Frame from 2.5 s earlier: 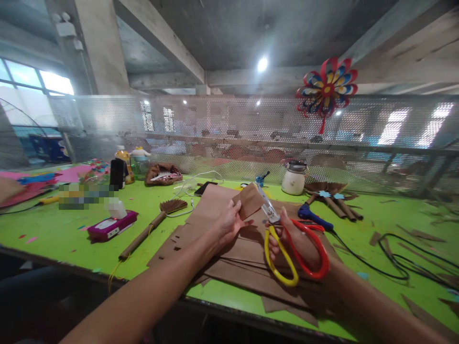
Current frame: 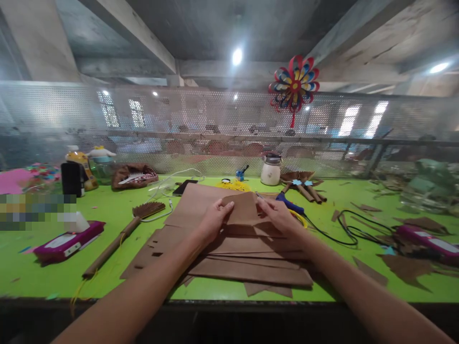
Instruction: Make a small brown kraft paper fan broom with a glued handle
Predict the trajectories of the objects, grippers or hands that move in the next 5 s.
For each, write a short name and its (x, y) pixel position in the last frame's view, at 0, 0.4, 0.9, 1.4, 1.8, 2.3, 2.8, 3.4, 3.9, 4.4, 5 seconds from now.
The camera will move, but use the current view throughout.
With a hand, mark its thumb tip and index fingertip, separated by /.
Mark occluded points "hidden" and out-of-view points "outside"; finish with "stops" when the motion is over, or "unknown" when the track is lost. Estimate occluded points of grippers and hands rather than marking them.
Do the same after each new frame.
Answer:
small brown kraft paper rectangle: (240, 208) (246, 203) (262, 199) (275, 196) (273, 196) (271, 203) (267, 215) (263, 202) (249, 222) stops
small brown kraft paper rectangle: (240, 210) (244, 215) (243, 213) (235, 220) (238, 217) (247, 241) (227, 249) (247, 192) (200, 185) (145, 218) (128, 265)
left hand: (235, 204)/(235, 203) (234, 201)/(242, 201) (234, 203)/(237, 208) (222, 211)/(224, 203) (232, 210)/(233, 205) (237, 230)/(242, 234) (221, 235)/(223, 244) (235, 199)/(235, 197) (190, 186)/(194, 184) (139, 216)/(138, 218) (108, 274)/(115, 274)
right hand: (258, 204)/(256, 211) (256, 206)/(262, 220) unknown

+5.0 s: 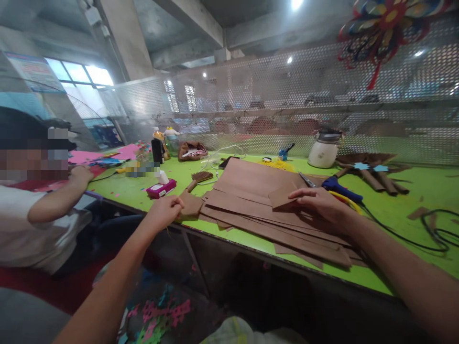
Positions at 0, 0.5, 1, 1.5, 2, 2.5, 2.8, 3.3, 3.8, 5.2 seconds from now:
small brown kraft paper rectangle: (283, 197) (282, 196) (284, 200) (285, 204) (287, 200) (287, 187) (283, 189) (276, 191) (285, 201) (282, 204)
small brown kraft paper rectangle: (189, 204) (177, 204) (179, 208) (198, 214) (196, 204) stops
left hand: (179, 207)/(183, 208) (171, 207)/(175, 206) (172, 216)/(175, 213) (188, 212)/(191, 210) (194, 196)/(189, 194) (285, 189)/(291, 176) (280, 183)/(277, 181) (277, 186)/(271, 187) (283, 189)/(280, 193) (283, 190)/(280, 199)

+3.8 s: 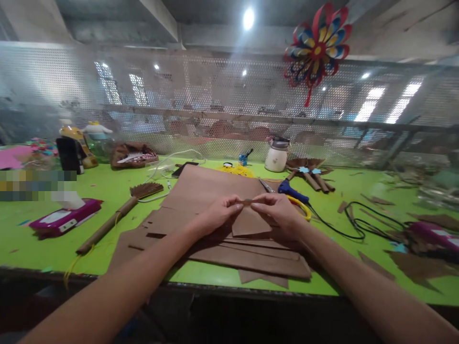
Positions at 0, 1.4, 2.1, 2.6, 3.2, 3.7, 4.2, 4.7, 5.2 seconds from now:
left hand: (247, 206)/(244, 209) (247, 207)/(244, 216) (251, 211)/(248, 214) (249, 207)/(245, 215) (251, 209)/(246, 217) (252, 210)/(249, 219) (251, 210)/(248, 221) (251, 214)/(248, 208) (248, 206)/(251, 205)
right hand: (254, 204)/(252, 202) (256, 211)/(250, 201) (251, 207)/(253, 210) (255, 203)/(257, 206) (251, 206)/(253, 209) (253, 205)/(258, 211) (258, 202)/(264, 207) (261, 197)/(265, 201) (254, 204)/(258, 210)

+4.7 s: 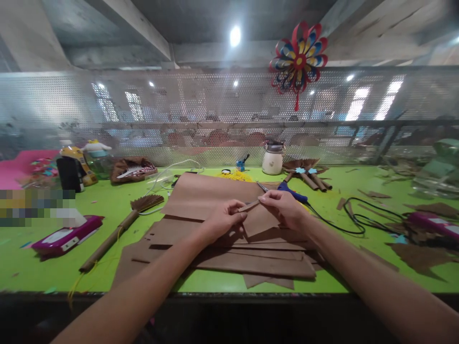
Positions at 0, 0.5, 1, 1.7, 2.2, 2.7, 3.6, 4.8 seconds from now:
small brown kraft paper rectangle: (258, 220) (248, 223) (254, 226) (257, 229) (255, 232) (256, 234) (257, 236) (258, 232)
left hand: (251, 216)/(249, 211) (248, 209)/(251, 209) (246, 214)/(253, 211) (246, 217)/(252, 215) (249, 216)/(248, 220) (251, 216)/(245, 228) (252, 218)/(247, 228) (251, 216)/(249, 223)
right hand: (259, 200)/(264, 204) (254, 207)/(258, 212) (258, 208)/(264, 213) (254, 212)/(255, 218) (253, 213)/(258, 221) (253, 215)/(258, 222) (252, 218)/(256, 224) (253, 214)/(255, 218)

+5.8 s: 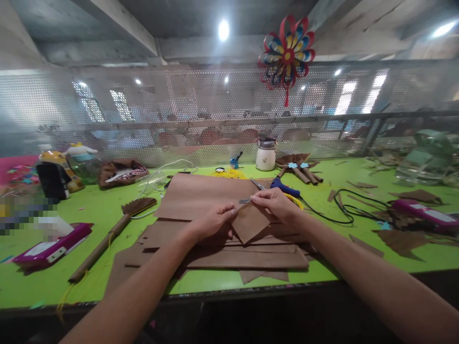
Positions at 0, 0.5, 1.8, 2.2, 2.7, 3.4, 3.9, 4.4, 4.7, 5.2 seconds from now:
small brown kraft paper rectangle: (250, 223) (251, 222) (248, 231) (240, 227) (241, 232) (243, 230) (243, 229) (241, 232) (236, 235) (239, 238)
left hand: (243, 211)/(241, 221) (240, 209)/(233, 216) (236, 201)/(241, 208) (236, 218)/(233, 224) (235, 222)/(236, 222) (232, 220)/(232, 225) (229, 221)/(228, 226) (235, 215)/(228, 228) (239, 219)/(228, 230) (240, 223)/(236, 230)
right hand: (251, 200)/(255, 208) (252, 202)/(250, 204) (248, 218)/(246, 223) (247, 218)/(246, 221) (246, 221)/(245, 225) (253, 221)/(253, 225) (260, 224)/(258, 226) (254, 224)/(254, 224) (252, 222)/(252, 222) (244, 224)/(243, 226)

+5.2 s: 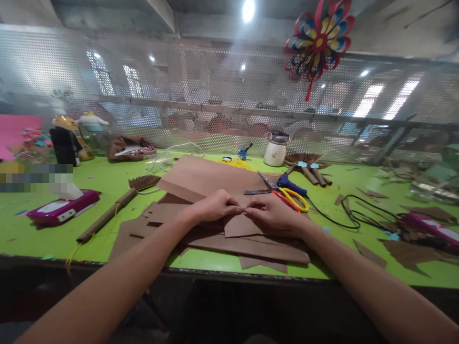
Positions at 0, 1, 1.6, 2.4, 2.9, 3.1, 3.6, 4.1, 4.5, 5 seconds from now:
small brown kraft paper rectangle: (242, 226) (248, 221) (256, 219) (247, 219) (245, 222) (245, 222) (245, 221) (243, 220) (239, 216) (240, 218)
left hand: (244, 211)/(239, 218) (245, 207)/(236, 216) (248, 207)/(245, 217) (245, 207)/(242, 213) (239, 212)/(240, 213) (240, 213)/(240, 213) (236, 212)/(236, 215) (232, 213)/(233, 217) (242, 203)/(230, 214) (243, 206)/(231, 214)
right hand: (249, 212)/(247, 214) (251, 206)/(255, 213) (259, 211)/(250, 203) (252, 209)/(251, 215) (253, 212)/(253, 219) (252, 212)/(250, 218) (256, 214)/(256, 218) (254, 219)/(255, 219) (256, 210)/(255, 211) (255, 208)/(248, 202)

